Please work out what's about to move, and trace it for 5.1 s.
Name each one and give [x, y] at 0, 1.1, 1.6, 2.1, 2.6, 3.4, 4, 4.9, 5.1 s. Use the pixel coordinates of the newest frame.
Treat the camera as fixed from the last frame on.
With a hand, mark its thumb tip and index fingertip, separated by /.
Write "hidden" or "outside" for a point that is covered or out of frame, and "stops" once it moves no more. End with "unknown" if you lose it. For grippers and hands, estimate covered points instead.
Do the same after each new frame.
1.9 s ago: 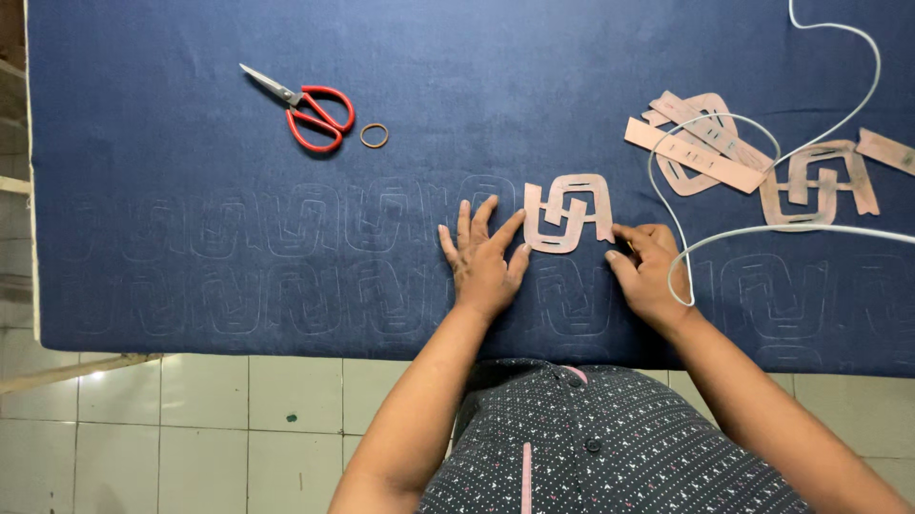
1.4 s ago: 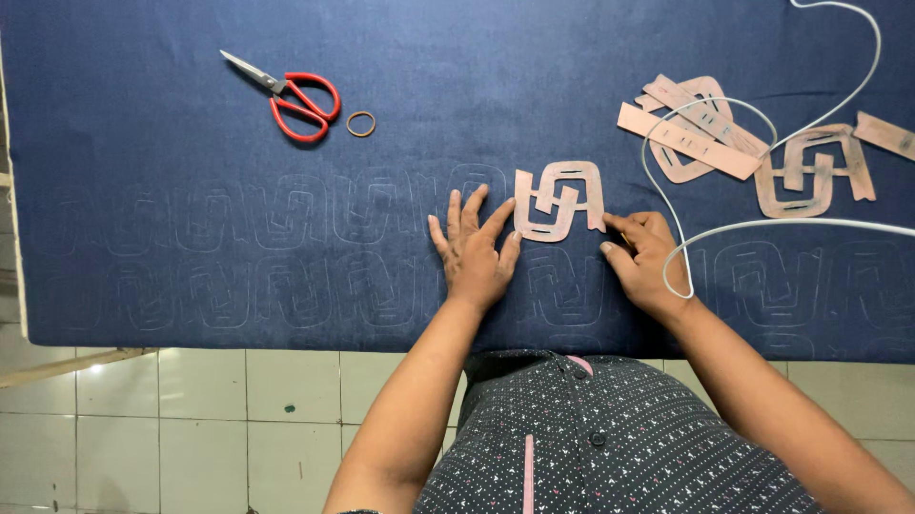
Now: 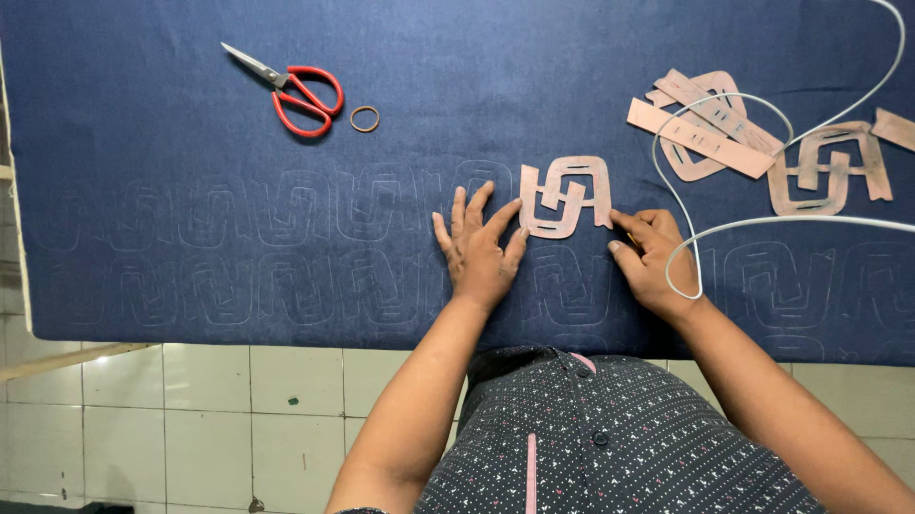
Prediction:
small thin marking pen: [635, 241] [537, 157] [560, 160] [561, 172] [555, 218] [588, 170] [601, 199] [538, 214] [576, 188]
left hand: [527, 233]/[519, 205] [555, 234]/[543, 214] [534, 225]/[539, 206] [537, 224]/[536, 216] [538, 226]/[534, 215] [532, 228]/[554, 196] [532, 222]/[554, 193] [541, 230]/[542, 201] [542, 228]/[541, 205]
right hand: [615, 247]/[614, 216] [532, 159]/[536, 160] [555, 163]/[559, 159] [559, 179]/[559, 175] [555, 223]/[555, 218] [584, 174]/[589, 168] [602, 205]/[603, 199] [542, 218]/[540, 214] [565, 194]/[569, 190]

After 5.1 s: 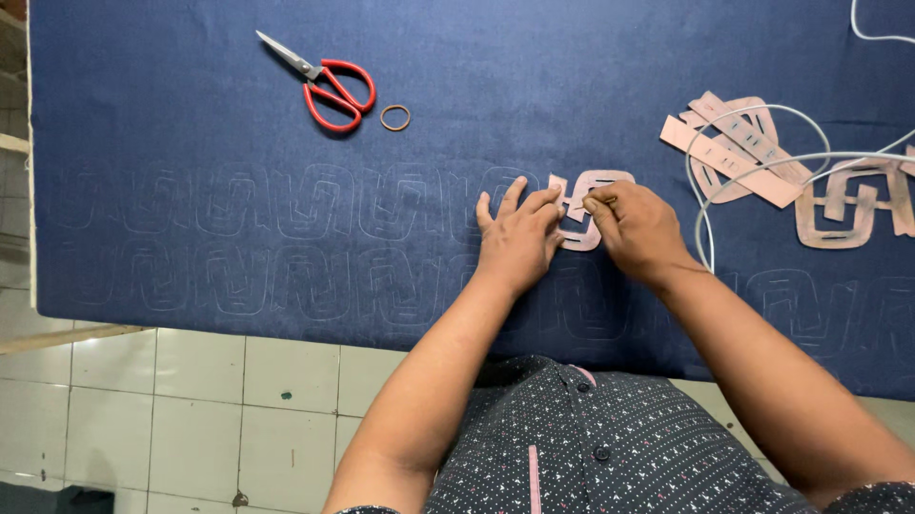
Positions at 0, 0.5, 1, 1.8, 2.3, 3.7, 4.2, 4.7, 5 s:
small thin marking pen: [598, 201] [583, 193] [608, 167] [640, 246] [634, 218] [598, 227] [579, 238] [636, 183] [626, 179]
left hand: [559, 239]/[559, 215] [554, 234]/[559, 214] [573, 238]/[583, 217] [581, 248]/[605, 224] [569, 247]/[587, 214] [557, 243]/[568, 194] [557, 239]/[569, 194] [559, 237]/[574, 214] [561, 237]/[570, 220]
right hand: [586, 206]/[590, 203] [581, 194]/[583, 191] [608, 170]/[609, 165] [641, 251]/[642, 244] [633, 224]/[634, 219] [600, 236]/[597, 230] [581, 245]/[581, 239] [627, 186]/[625, 184] [622, 180]/[624, 180]

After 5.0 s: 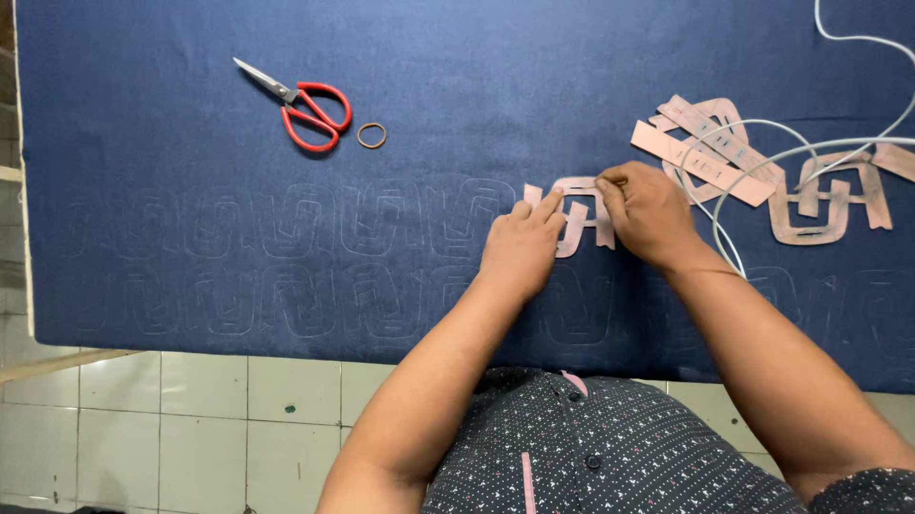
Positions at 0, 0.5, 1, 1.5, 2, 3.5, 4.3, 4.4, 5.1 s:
pink interlocking-loop stencil: [573, 216] [579, 247] [561, 246] [561, 246] [621, 253] [655, 215] stops
darker pink interlocking-loop stencil: [825, 198] [825, 198] [843, 179] outside stops
pile of pink strips and square stencil: [705, 151] [705, 151] [704, 141] [753, 44] stops
small thin marking pen: [606, 183] hidden hidden hidden hidden hidden hidden hidden [702, 220]
left hand: [546, 242]/[555, 225] [531, 263]/[551, 237] [659, 258]/[660, 209] [651, 201]/[644, 153] [654, 341]/[648, 320] [603, 252]/[597, 207] [605, 254]/[599, 216] [603, 254]/[599, 217] [608, 254]/[608, 244]
right hand: [602, 183]/[605, 184] [595, 234]/[601, 211] [749, 276]/[762, 243] [763, 210]/[768, 196] [622, 253]/[613, 215] [690, 249]/[698, 201] [691, 252]/[698, 205] [691, 252]/[698, 205] [685, 235]/[688, 205]

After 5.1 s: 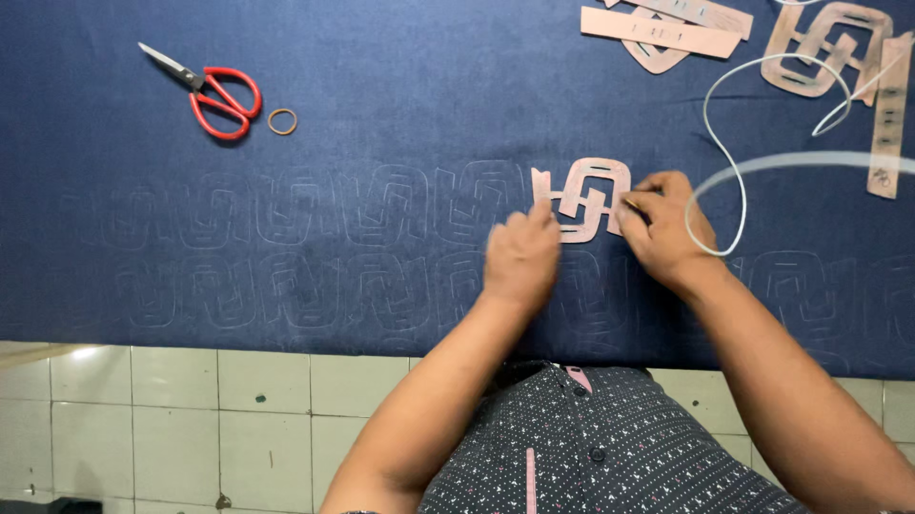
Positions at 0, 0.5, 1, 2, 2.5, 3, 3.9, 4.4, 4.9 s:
small thin marking pen: [632, 204] [541, 208] [548, 161] [576, 223] [613, 185] [622, 186] [595, 244] [560, 219] [579, 196]
left hand: [547, 240]/[548, 230] [572, 249]/[552, 241] [557, 238]/[554, 234] [545, 232]/[549, 222] [543, 233]/[555, 213] [543, 238]/[566, 209] [549, 231]/[553, 216] [557, 235]/[547, 218] [557, 233]/[550, 216]
right hand: [616, 219]/[620, 190] [538, 213]/[541, 211] [543, 163]/[544, 162] [575, 227]/[576, 225] [606, 190]/[610, 186] [617, 189]/[621, 183] [593, 251]/[598, 245] [558, 224]/[560, 217] [577, 200]/[582, 195]

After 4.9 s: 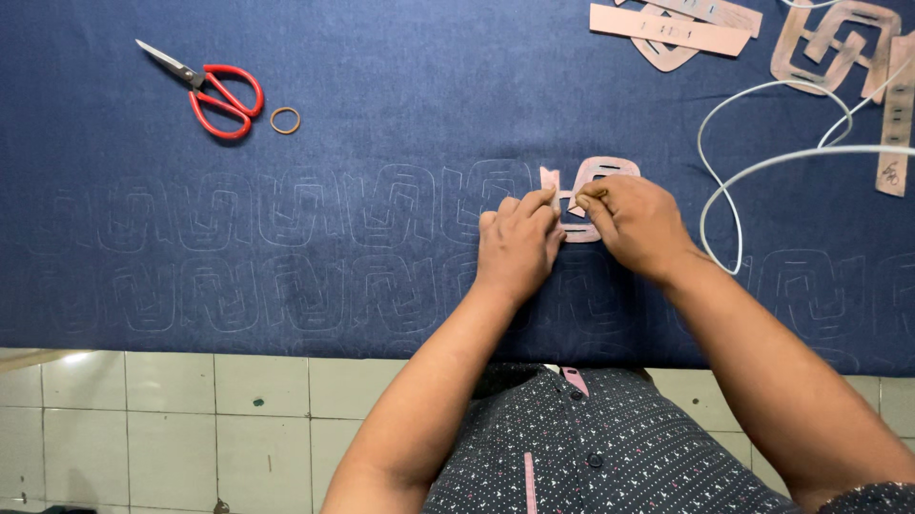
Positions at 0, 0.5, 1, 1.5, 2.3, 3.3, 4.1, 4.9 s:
small thin marking pen: [585, 196] [598, 162] [649, 173] [651, 243] [646, 203] [609, 210] [594, 230] [632, 172]
left hand: [562, 233]/[556, 216] [565, 234]/[574, 204] [575, 233]/[595, 207] [574, 237]/[592, 210] [569, 239]/[592, 209] [561, 236]/[568, 195] [564, 243]/[564, 192] [561, 242]/[573, 201]
right hand: [583, 200]/[587, 195] [592, 166]/[594, 162] [643, 176]/[649, 173] [651, 247]/[650, 242] [636, 203]/[636, 201] [606, 214]/[606, 207] [593, 234]/[593, 229] [631, 173]/[628, 169]

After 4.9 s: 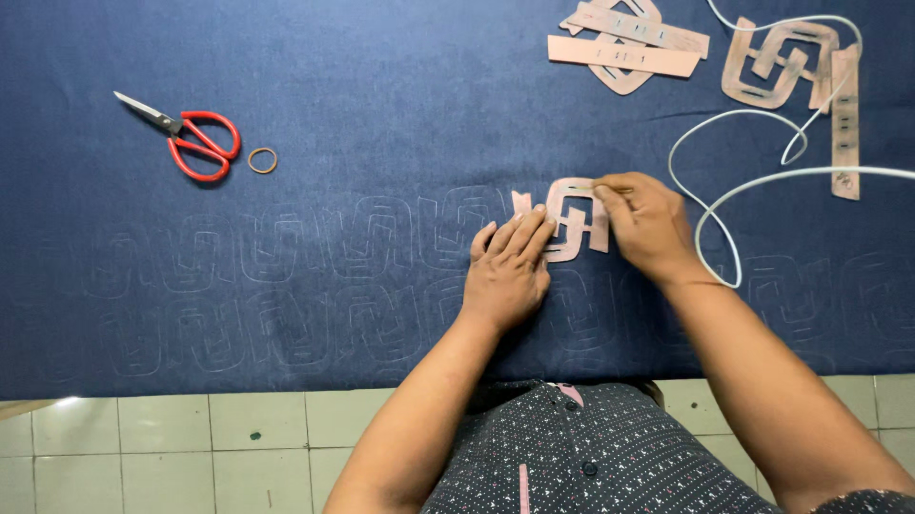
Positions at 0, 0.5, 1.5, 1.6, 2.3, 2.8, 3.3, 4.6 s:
pink interlocking-loop stencil: [565, 218] [560, 221] [650, 193] [650, 193] [637, 214] stops
small thin marking pen: [603, 188] [586, 185] hidden hidden [697, 246] [708, 241] stops
left hand: [542, 259]/[550, 218] [534, 263]/[544, 221] [625, 257]/[582, 202] [623, 258]/[580, 204] [594, 251]/[590, 223] stops
right hand: [602, 190]/[600, 185] [583, 192]/[575, 172] [700, 210]/[729, 161] [706, 199]/[734, 148] [677, 253]/[684, 212] stops

